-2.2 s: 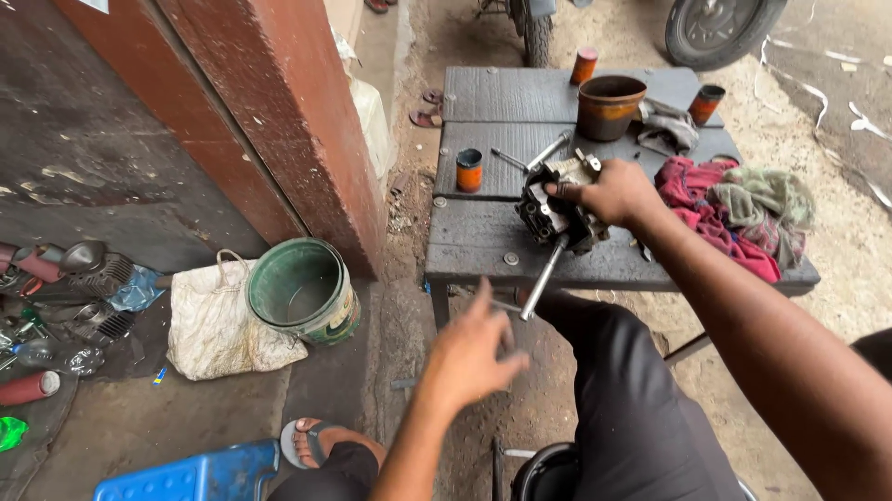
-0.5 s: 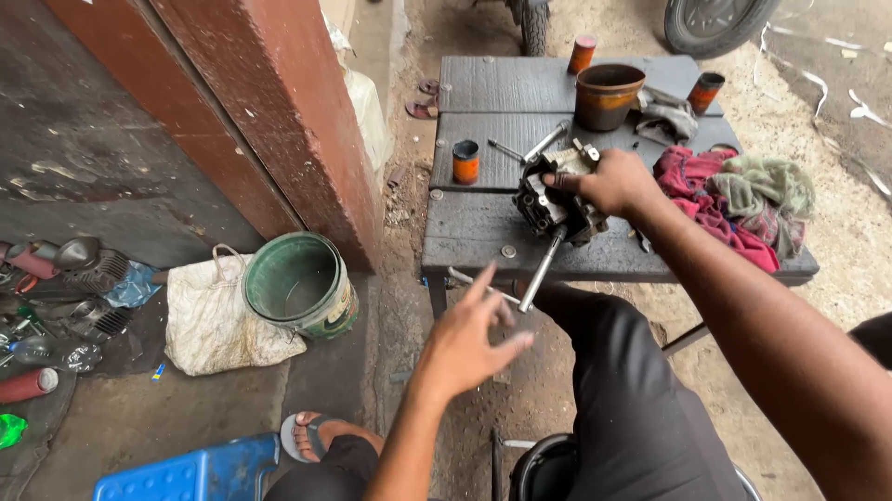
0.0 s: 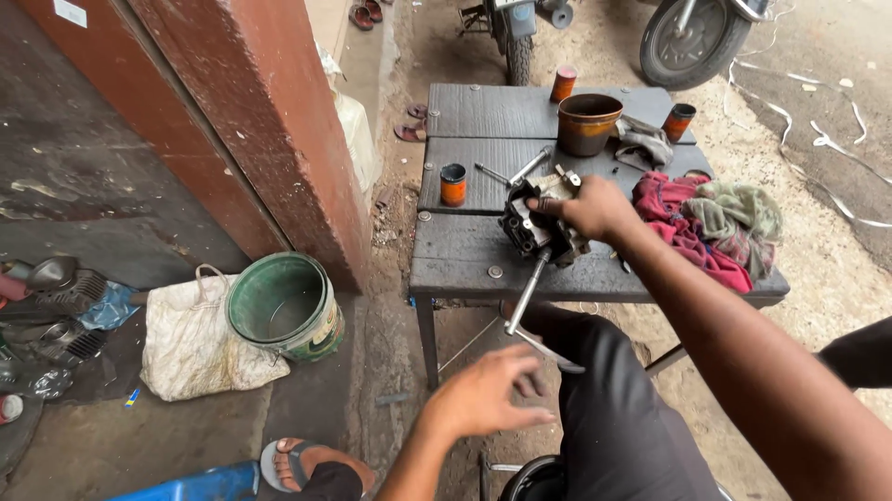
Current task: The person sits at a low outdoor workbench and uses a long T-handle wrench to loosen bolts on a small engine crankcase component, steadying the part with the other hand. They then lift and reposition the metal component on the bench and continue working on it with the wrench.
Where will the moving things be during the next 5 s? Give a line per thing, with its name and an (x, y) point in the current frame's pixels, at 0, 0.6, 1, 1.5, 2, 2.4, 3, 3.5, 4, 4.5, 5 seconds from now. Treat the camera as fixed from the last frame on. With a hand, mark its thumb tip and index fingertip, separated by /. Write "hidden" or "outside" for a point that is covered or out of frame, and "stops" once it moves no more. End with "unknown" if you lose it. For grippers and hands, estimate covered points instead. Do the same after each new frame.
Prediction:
left hand: (539, 413)/(522, 392) (541, 378)/(527, 368) (524, 357)/(500, 353) (540, 420)/(523, 394) (541, 394)/(517, 387) (533, 374)/(512, 369) (539, 409)/(513, 397) (543, 390)/(530, 378) (507, 343)/(489, 347) (530, 403)/(515, 388) (558, 418)/(538, 407)

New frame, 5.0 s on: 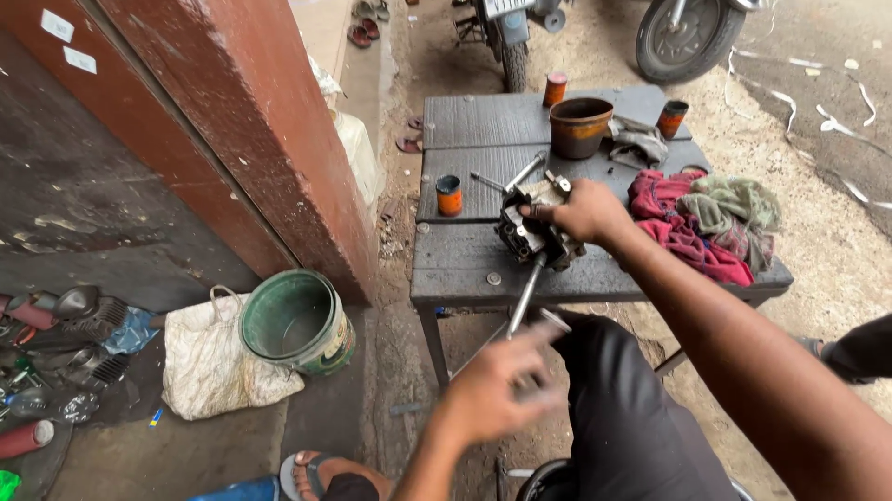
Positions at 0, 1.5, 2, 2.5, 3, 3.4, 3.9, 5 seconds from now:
left hand: (560, 415)/(540, 406) (542, 392)/(527, 385) (507, 345)/(498, 342) (529, 387)/(512, 375) (562, 423)/(542, 407) (554, 407)/(543, 398) (514, 342)/(507, 342) (535, 369)/(537, 330)
right hand: (526, 213)/(569, 222) (524, 210)/(570, 218) (525, 210)/(566, 216) (525, 207)/(566, 211) (521, 211)/(557, 209) (522, 212)/(565, 214) (525, 206)/(565, 207) (523, 203)/(570, 215)

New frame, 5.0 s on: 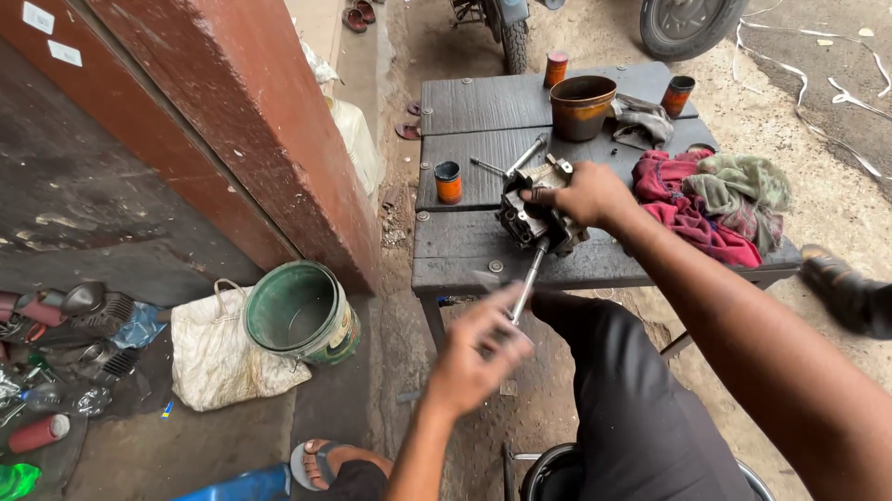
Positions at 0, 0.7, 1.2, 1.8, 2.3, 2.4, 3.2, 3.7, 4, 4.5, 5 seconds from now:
metal engine cylinder head: (539, 207) (541, 213) (538, 209) (539, 212) (539, 215) (540, 213) (542, 212) (540, 218) (539, 215) (534, 219) (522, 226)
long T-handle socket wrench: (527, 287) (528, 286) (525, 290) (526, 293) (525, 295) (527, 293) (529, 292) (525, 296) (524, 296) (524, 296) (511, 299)
left hand: (541, 367)/(543, 327) (559, 396)/(545, 387) (512, 335)/(504, 329) (552, 401)/(538, 390) (517, 347)/(498, 351) (517, 371)/(494, 368) (546, 411)/(525, 393) (535, 362)/(525, 347) (519, 342)/(510, 314) (528, 311)/(515, 305) (499, 313)/(521, 326)
right hand: (527, 198)/(575, 209) (526, 203)/(572, 208) (527, 200)/(572, 208) (525, 204)/(565, 201) (527, 205)/(574, 211) (528, 206)/(574, 213) (528, 203)/(574, 210) (527, 207)/(577, 217) (526, 206)/(572, 219) (520, 216)/(548, 212) (505, 228)/(534, 214)

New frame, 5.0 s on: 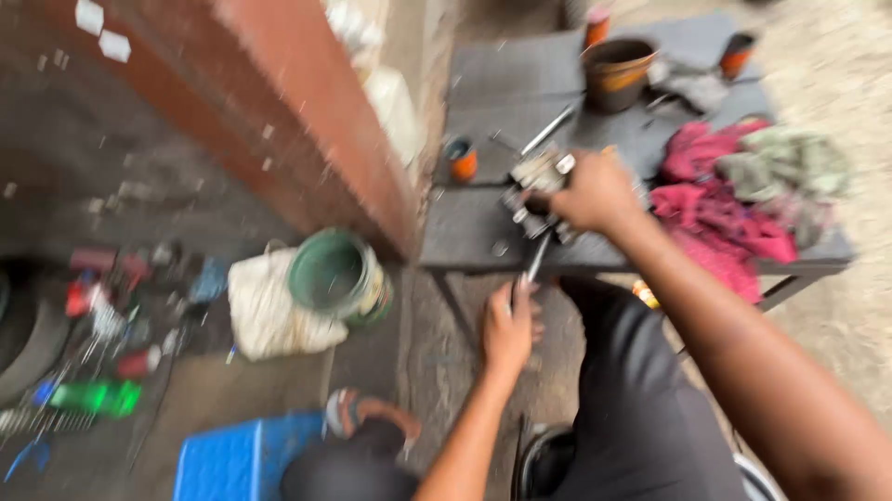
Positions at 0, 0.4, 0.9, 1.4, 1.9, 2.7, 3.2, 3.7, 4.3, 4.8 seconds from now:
metal engine cylinder head: (544, 195) (555, 178) (545, 186) (541, 194) (542, 189) (551, 196) stops
long T-handle socket wrench: (532, 270) (542, 263) (540, 271) (532, 278) (527, 277) (539, 276) (534, 288) stops
left hand: (517, 284)/(543, 297) (542, 299)/(548, 295) (536, 282)/(548, 292) (501, 288)/(547, 297) (557, 316)/(533, 296) (519, 303)/(560, 317) (577, 378)/(580, 325) (548, 341)/(543, 330) (540, 346)/(538, 345) (526, 335)/(509, 301)
right hand: (522, 199)/(562, 181) (536, 182)/(573, 155) (529, 188)/(569, 149) (525, 192)/(571, 173) (526, 185)/(567, 161) (534, 193)/(572, 176) (535, 195)/(583, 166) (535, 191)/(576, 148) (538, 195)/(583, 157) (536, 193)/(577, 172)

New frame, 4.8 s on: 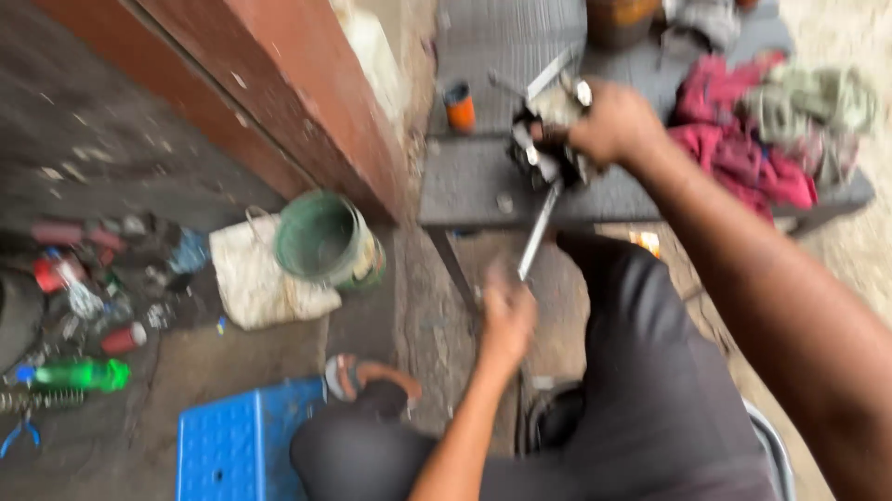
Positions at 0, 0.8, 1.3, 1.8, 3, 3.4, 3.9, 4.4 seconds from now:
metal engine cylinder head: (552, 139) (554, 130) (561, 113) (572, 123) (550, 135) (518, 151) (520, 165) (526, 172)
long T-handle socket wrench: (535, 238) (534, 224) (507, 195) (530, 211) (467, 222) (503, 275) (499, 320) (490, 345)
left hand: (523, 285)/(504, 251) (560, 302)/(549, 293) (520, 272)/(503, 226) (505, 261)/(475, 208) (434, 213)/(466, 224) (486, 263)/(508, 266) (474, 304)/(483, 298) (461, 320)/(478, 324)
right hand: (530, 132)/(573, 108) (531, 124)/(572, 117) (560, 161)/(585, 133) (561, 161)/(591, 128) (546, 186)/(568, 53) (524, 216)/(536, 93) (517, 229)/(556, 119) (526, 242)/(557, 119)

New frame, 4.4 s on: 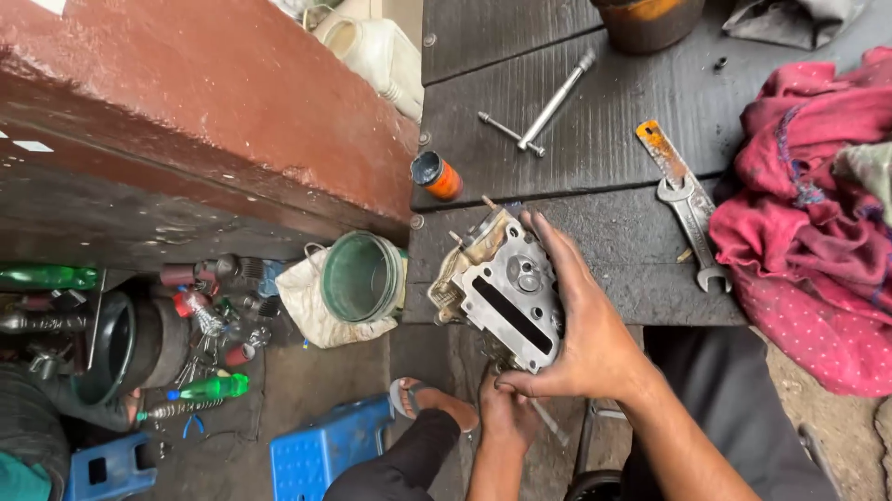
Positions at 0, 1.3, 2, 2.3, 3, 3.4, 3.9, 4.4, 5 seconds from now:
metal engine cylinder head: (500, 291) (502, 304) (510, 300) (511, 299) (505, 305) (508, 299) (518, 298) (503, 279) (505, 269)
long T-handle socket wrench: (530, 404) hidden (546, 413) (542, 414) (532, 418) (525, 421) (536, 403) (554, 397) (540, 383)
left hand: (498, 374)/(517, 379) (489, 373)/(510, 345) (468, 392)/(487, 373) (463, 371)/(484, 353) (490, 372)/(512, 338) (506, 381)/(513, 377) (502, 388)/(507, 379) (503, 369)/(524, 369) (507, 360)/(532, 363)
right hand: (503, 381)/(541, 212) (505, 401)/(524, 240) (516, 397)/(532, 229) (516, 394)/(532, 234) (511, 397)/(529, 233) (512, 393)/(529, 244) (503, 395)/(545, 252) (488, 363)/(561, 215) (505, 341)/(541, 215)

